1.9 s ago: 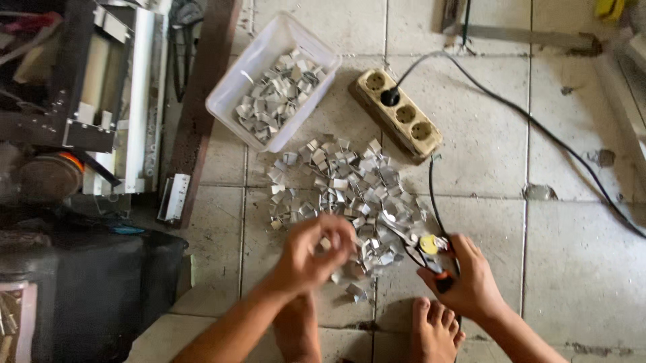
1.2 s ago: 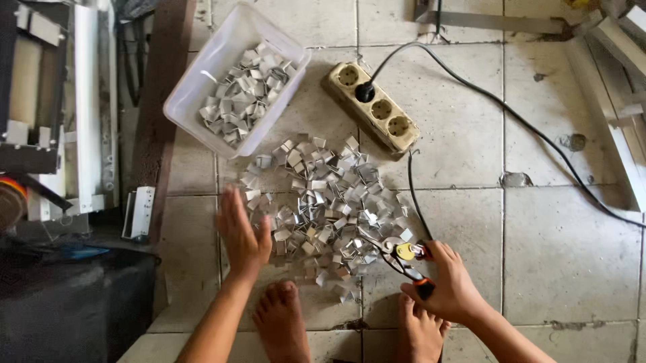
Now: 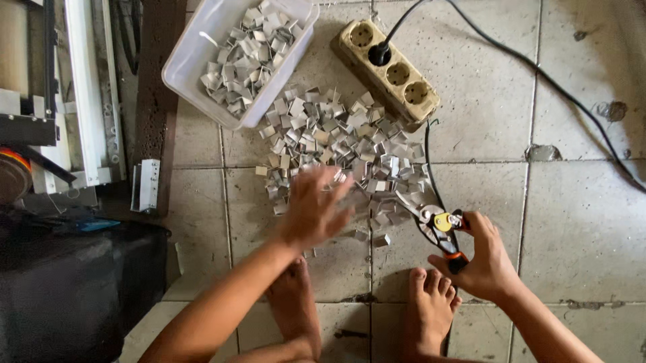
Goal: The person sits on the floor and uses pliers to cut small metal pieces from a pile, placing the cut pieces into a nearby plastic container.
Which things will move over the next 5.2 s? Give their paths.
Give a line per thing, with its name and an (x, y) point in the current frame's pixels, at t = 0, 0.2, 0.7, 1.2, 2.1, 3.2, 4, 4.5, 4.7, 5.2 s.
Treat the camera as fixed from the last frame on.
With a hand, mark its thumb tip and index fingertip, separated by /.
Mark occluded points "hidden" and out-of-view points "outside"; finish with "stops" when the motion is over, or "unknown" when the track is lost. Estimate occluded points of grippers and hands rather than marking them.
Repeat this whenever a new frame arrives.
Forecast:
tin snips with yellow plate and orange-black handles: (441, 225) (443, 221) (428, 223) (420, 232) (419, 234) (412, 224) (422, 207) (422, 222) (417, 223) (413, 225)
small metal channel piece: hidden hidden (330, 213) (322, 230) (334, 254) (329, 228) hidden hidden hidden hidden
left hand: (356, 208)/(351, 176) (363, 240)/(365, 234) (335, 215)/(346, 212) (324, 231)/(316, 222) (330, 256)/(323, 259) (335, 241)/(333, 230) (276, 152)/(281, 163) (293, 182)/(290, 165) (290, 183)/(291, 167) (279, 180)/(279, 177)
right hand: (432, 261)/(455, 223) (430, 259)/(455, 223) (422, 262)/(444, 224) (413, 265)/(435, 216) (439, 256)/(439, 215) (417, 242)/(439, 202) (420, 230)/(442, 202) (412, 255)/(433, 212) (409, 258)/(428, 213) (406, 260)/(427, 213)

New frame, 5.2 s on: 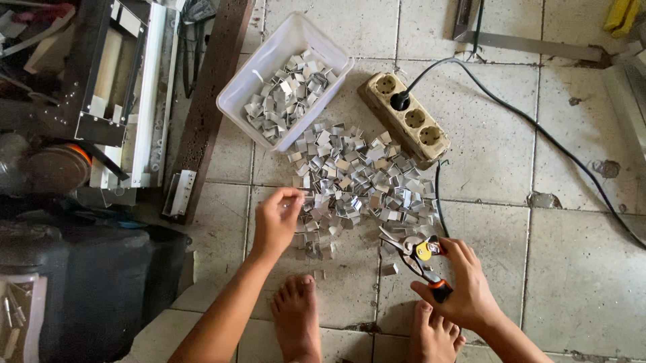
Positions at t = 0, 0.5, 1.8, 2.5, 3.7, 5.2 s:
tin snips with yellow plate and orange-black handles: (422, 253) (415, 254) (413, 258) (413, 258) (421, 257) (408, 259)
small metal channel piece: (302, 197) (348, 242) (354, 258) (347, 261) hidden hidden
left hand: (303, 198)/(303, 196) (346, 245)/(347, 241) (351, 255)/(355, 251) (345, 261)/(344, 256) (301, 148)/(303, 152) (350, 250)/(350, 247)
right hand: (414, 286)/(435, 242) (417, 280)/(440, 233) (427, 267)/(445, 256) (439, 249)/(448, 256) (421, 286)/(438, 251) (414, 290)/(430, 244)

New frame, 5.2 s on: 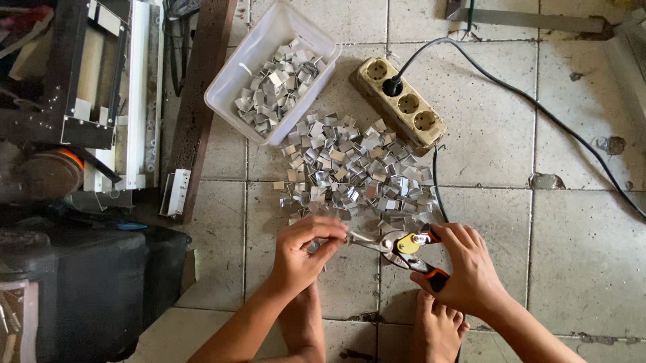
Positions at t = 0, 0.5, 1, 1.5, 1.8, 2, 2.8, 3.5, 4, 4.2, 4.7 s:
tin snips with yellow plate and orange-black handles: (407, 247) (407, 255) (426, 244) (409, 250) (408, 252) (407, 253) (420, 254) (407, 245) (411, 238) (426, 234) (411, 247)
small metal channel piece: (348, 237) (347, 250) (349, 250) (351, 252) (350, 252) (350, 254) (326, 234) (341, 239) (351, 254) (344, 221) hidden
left hand: (344, 241)/(343, 238) (345, 249)/(339, 247) (345, 246)/(341, 244) (348, 252)/(344, 253) (345, 251)/(342, 251) (347, 257)/(344, 256) (332, 239)/(330, 228) (346, 250)/(342, 238) (353, 263)/(349, 259) (339, 222)/(339, 219) (288, 155)/(289, 153)
right hand: (414, 278)/(429, 231) (429, 273)/(433, 245) (435, 260)/(448, 233) (434, 266)/(436, 245) (426, 272)/(431, 238) (429, 260)/(434, 246) (426, 278)/(426, 239) (420, 264)/(433, 229) (440, 236)/(446, 240) (431, 254)/(452, 250) (423, 271)/(435, 251)

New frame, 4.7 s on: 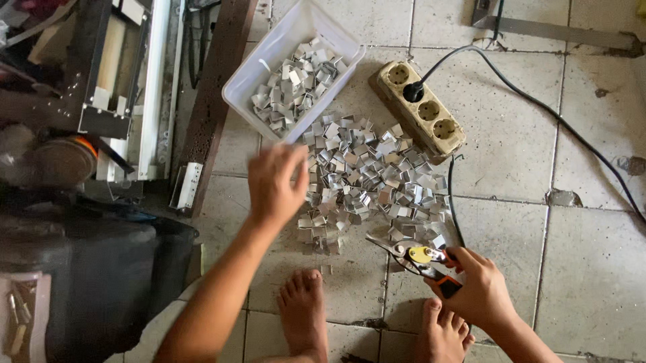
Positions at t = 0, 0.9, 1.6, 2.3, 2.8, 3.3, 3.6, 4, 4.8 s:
small tan metal channel piece: (296, 190) (299, 195) (352, 247) (356, 261) (358, 259) (359, 262) (357, 263) (358, 268) hidden
left hand: (303, 155)/(305, 153) (302, 206)/(297, 192) (350, 251)/(349, 242) (354, 266)/(349, 253) (354, 262)/(351, 252) (355, 267)/(349, 253) (353, 266)/(348, 260) (357, 272)/(348, 267) (294, 148)/(296, 152)
right hand: (430, 281)/(445, 261) (425, 279)/(439, 254) (423, 285)/(442, 241) (448, 261)/(456, 261) (438, 278)/(445, 253) (427, 282)/(443, 237) (435, 282)/(440, 253) (437, 274)/(447, 252) (430, 292)/(453, 261)

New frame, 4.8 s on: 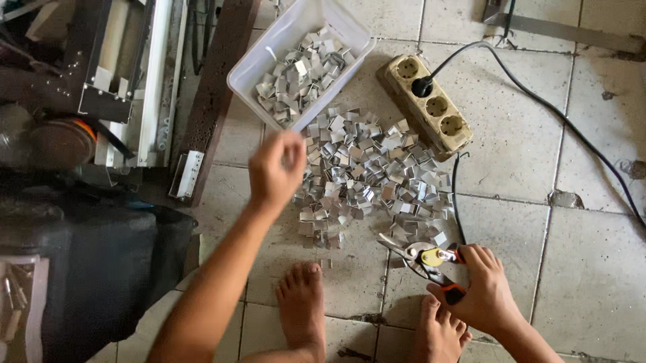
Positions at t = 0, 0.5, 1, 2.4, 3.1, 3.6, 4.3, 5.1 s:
tin snips with yellow plate and orange-black handles: (430, 259) (422, 257) (423, 251) (441, 250) (431, 275) (432, 260) (422, 269) (417, 262)
small metal channel piece: hidden (298, 177) (362, 236) (355, 250) (376, 279) hidden hidden hidden
small metal channel piece: hidden hidden hidden hidden hidden hidden (280, 190) (355, 251)
left hand: (300, 139)/(302, 143) (302, 183)/(301, 176) (357, 241)/(356, 237) (364, 260)/(352, 261) (369, 288)/(366, 289) (354, 236)/(343, 258) (278, 193)/(277, 184) (353, 252)/(351, 249)
right hand: (431, 289)/(455, 258) (426, 288)/(448, 254) (429, 280)/(452, 238) (439, 269)/(461, 240) (436, 311)/(438, 262) (428, 287)/(447, 261) (427, 297)/(444, 273) (428, 295)/(440, 253)

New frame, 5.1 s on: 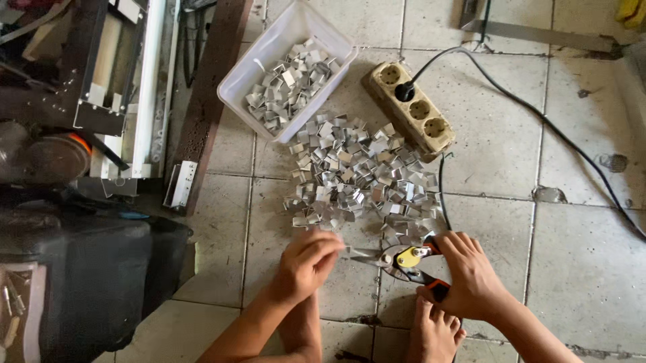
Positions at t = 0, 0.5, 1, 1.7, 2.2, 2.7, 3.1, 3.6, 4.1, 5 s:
tin snips with yellow plate and orange-black handles: (408, 260) (408, 262) (407, 260) (406, 260) (409, 260) (408, 260) (424, 245) (410, 259) (400, 263) (406, 258)
small metal channel piece: (345, 250) (352, 255) (353, 256) (352, 257) (356, 259) (358, 267) hidden hidden hidden hidden
small metal channel piece: hidden hidden hidden hidden hidden hidden hidden (269, 194) (319, 230) (350, 256)
left hand: (343, 251)/(341, 248) (344, 261)/(347, 256) (346, 265)/(348, 259) (343, 265)/(347, 261) (348, 270)/(349, 263) (347, 275)/(350, 269) (284, 149)/(286, 152) (267, 192)/(266, 191) (316, 231)/(316, 230) (345, 260)/(342, 253)
right hand: (419, 292)/(430, 250) (424, 287)/(431, 253) (433, 274)/(436, 256) (423, 271)/(436, 252) (429, 280)/(438, 246) (433, 252)/(435, 254) (423, 274)/(446, 258) (423, 290)/(433, 265) (424, 288)/(423, 240) (422, 264)/(430, 249)

